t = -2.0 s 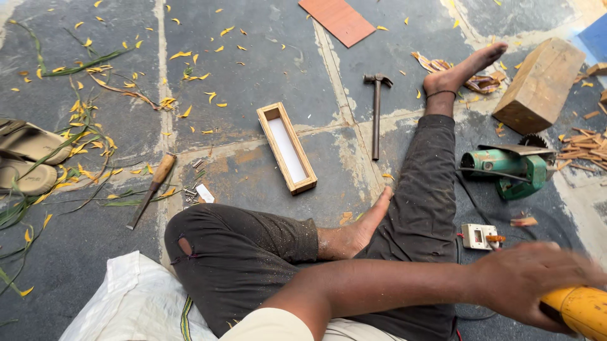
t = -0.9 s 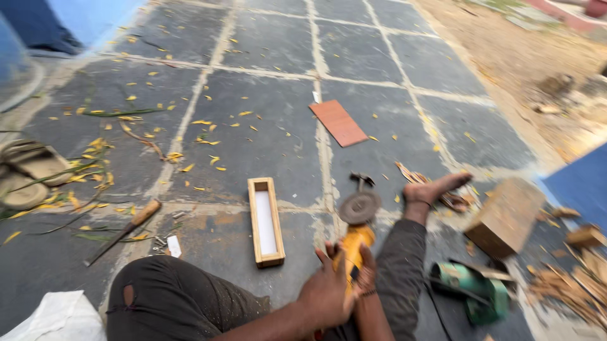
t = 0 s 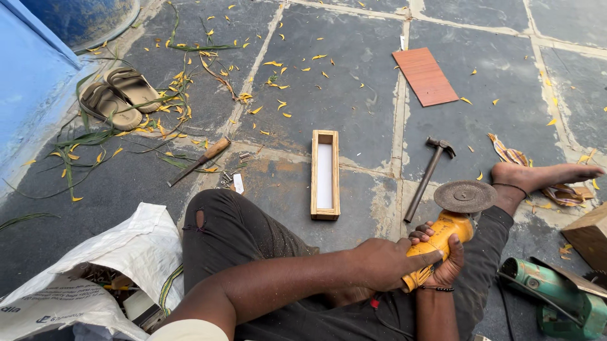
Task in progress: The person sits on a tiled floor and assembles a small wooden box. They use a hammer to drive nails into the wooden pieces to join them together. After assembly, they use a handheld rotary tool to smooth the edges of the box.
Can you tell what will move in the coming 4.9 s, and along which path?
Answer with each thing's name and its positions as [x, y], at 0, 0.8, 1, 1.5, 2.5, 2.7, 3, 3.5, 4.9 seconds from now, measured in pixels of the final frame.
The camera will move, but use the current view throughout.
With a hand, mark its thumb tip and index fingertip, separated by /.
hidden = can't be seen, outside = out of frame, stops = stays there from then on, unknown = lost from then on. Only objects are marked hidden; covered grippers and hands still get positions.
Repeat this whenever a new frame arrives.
yellow angle grinder: [442, 237] [442, 237] [441, 233] [433, 229] [407, 225] [406, 224] [410, 228] [412, 224] [410, 211]
narrow wooden box: [325, 175] [325, 175] [328, 169] [325, 160] [338, 127] [330, 159] [329, 178] [329, 178] [340, 178]
left hand: [407, 284]/[442, 255] [366, 213]/[356, 180] [348, 206]/[324, 171] [322, 165]/[320, 167] [329, 127]/[327, 135] [334, 198]/[332, 196] [344, 241]/[338, 222] [392, 275]/[377, 263] [304, 208]/[295, 177]
right hand: [456, 239]/[432, 223] [455, 233]/[433, 221] [451, 229]/[432, 218] [440, 225]/[423, 215] [405, 220]/[395, 214] [405, 221]/[395, 215] [410, 223]/[399, 216] [411, 223]/[400, 212] [400, 211]/[398, 210]

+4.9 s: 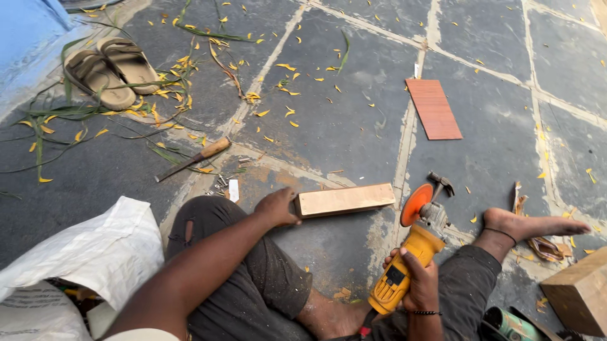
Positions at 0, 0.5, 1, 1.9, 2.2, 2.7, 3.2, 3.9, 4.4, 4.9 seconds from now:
yellow angle grinder: [414, 251] [378, 227] [360, 218] [368, 219] [411, 219] [364, 216] [434, 214] [470, 258] [472, 263] [448, 258]
narrow wooden box: [344, 201] [359, 194] [368, 190] [370, 189] [370, 192] [372, 189] [371, 193] [366, 194] [365, 192] [342, 190]
left hand: [302, 225]/[296, 190] [323, 221]/[319, 186] [325, 215]/[324, 186] [331, 213]/[325, 185] [329, 215]/[326, 187] [332, 213]/[326, 185] [331, 215]/[327, 185] [343, 230]/[335, 241] [353, 182]/[347, 184] [346, 167]/[345, 161]
right hand: [405, 250]/[402, 247] [362, 236]/[370, 234] [345, 230]/[361, 224] [353, 228]/[370, 222] [394, 221]/[404, 223] [352, 225]/[367, 216] [418, 213]/[425, 218] [472, 255]/[457, 246] [473, 259]/[458, 250] [447, 253]/[435, 247]

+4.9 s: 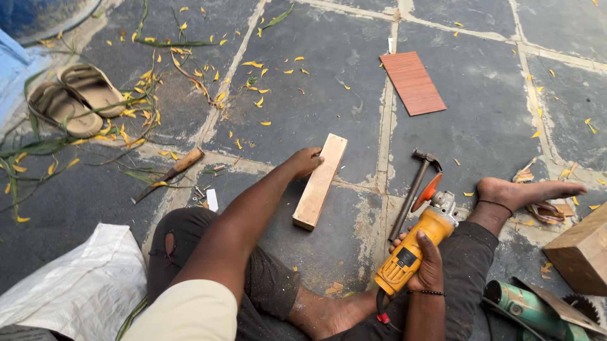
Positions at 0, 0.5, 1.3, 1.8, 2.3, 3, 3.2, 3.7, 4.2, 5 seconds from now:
yellow angle grinder: [423, 239] [399, 231] [377, 225] [363, 216] [356, 164] [366, 200] [365, 215] [363, 179] [358, 147] [359, 218]
narrow wooden box: [320, 182] [325, 181] [322, 169] [323, 165] stops
left hand: [321, 158]/[320, 152] [303, 234]/[317, 197] [310, 219]/[316, 202] [312, 211]/[319, 197] [310, 211]/[317, 201] [313, 211]/[322, 196] [313, 211]/[319, 197] [312, 209]/[319, 197] [310, 211]/[316, 201] [314, 208]/[320, 193]
right hand: [421, 234]/[411, 229] [392, 226]/[390, 225] [362, 235]/[371, 227] [350, 229]/[363, 216] [346, 174]/[358, 168] [355, 210]/[366, 198] [352, 228]/[364, 214] [352, 189]/[361, 180] [346, 155]/[357, 150] [348, 232]/[360, 217]

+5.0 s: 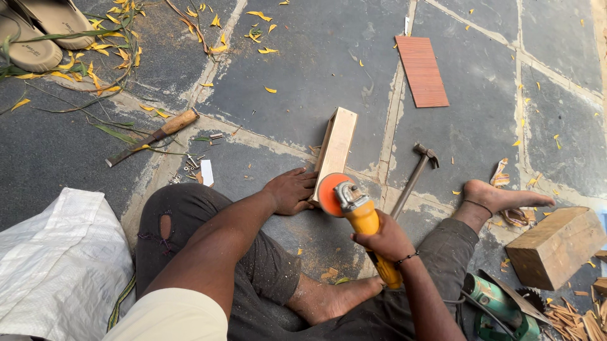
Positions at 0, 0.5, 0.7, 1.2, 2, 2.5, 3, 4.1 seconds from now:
yellow angle grinder: [364, 224] [362, 189] [358, 155] [369, 152] [392, 258] [425, 281] [419, 277] [409, 281]
narrow wooden box: [334, 157] [332, 159] [331, 159] [330, 157] [337, 160] [328, 166] [324, 164] [291, 183]
left hand: [314, 206]/[320, 188] [313, 206]/[317, 190] [311, 206]/[317, 191] [312, 205]/[316, 189] [306, 204]/[317, 170] [317, 223]/[332, 195] [328, 206]/[306, 163] [296, 197]/[289, 172]
right hand: [352, 238]/[363, 221] [351, 202]/[361, 188] [348, 169]/[357, 157] [358, 164]/[366, 155] [375, 269]/[381, 254] [431, 283]/[410, 263] [427, 280]/[405, 263] [404, 282]/[395, 266]

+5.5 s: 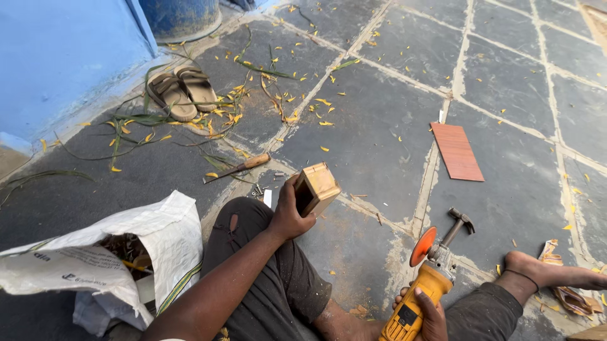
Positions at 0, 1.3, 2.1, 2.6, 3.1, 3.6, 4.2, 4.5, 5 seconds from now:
yellow angle grinder: [424, 290] [450, 281] [461, 265] [429, 253] [447, 258] [434, 246] [445, 248] [431, 244] [435, 244]
narrow wooden box: [308, 194] [346, 217] [372, 220] [359, 223] [371, 218] [367, 223] stops
left hand: [312, 213]/[297, 177] [360, 222]/[338, 198] [383, 232]/[366, 198] [381, 224]/[366, 202] [384, 227]/[365, 201] [388, 229]/[368, 202] stops
right hand: [417, 289]/[415, 284] [437, 280]/[436, 278] [437, 278]/[455, 267] [407, 265]/[423, 248] [425, 265]/[442, 256] [411, 254]/[427, 249] [421, 258]/[439, 253] [408, 253]/[424, 246] [415, 256]/[431, 249]

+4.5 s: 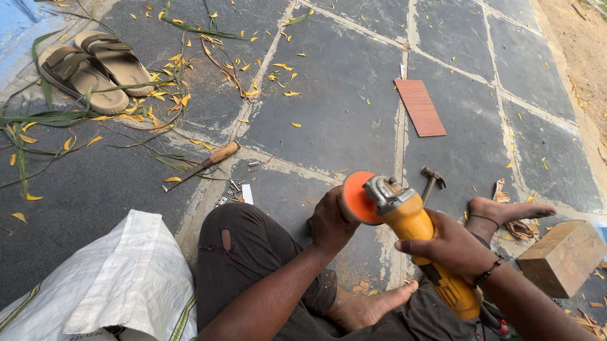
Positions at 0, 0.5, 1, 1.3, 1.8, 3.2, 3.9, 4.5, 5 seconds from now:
yellow angle grinder: [415, 230] [419, 230] [425, 227] [446, 228] [447, 284] [408, 249] [418, 267] [420, 271] [415, 266]
narrow wooden box: [342, 209] [343, 208] [348, 212] [353, 202] [349, 195] [344, 202] [336, 211] [332, 217] [333, 217]
left hand: [363, 210]/[341, 188] [364, 210]/[342, 189] [370, 222]/[345, 193] [369, 220]/[341, 190] [344, 219]/[327, 185] [310, 230]/[311, 192] [342, 273]/[333, 241] [350, 243]/[343, 209] [342, 210]/[327, 199]
right hand: [396, 245]/[405, 230] [402, 248]/[412, 232] [405, 241]/[413, 227] [430, 235]/[433, 230] [454, 284]/[432, 269] [400, 249]/[397, 245] [418, 262]/[407, 258] [419, 266]/[409, 263] [414, 260]/[404, 258]

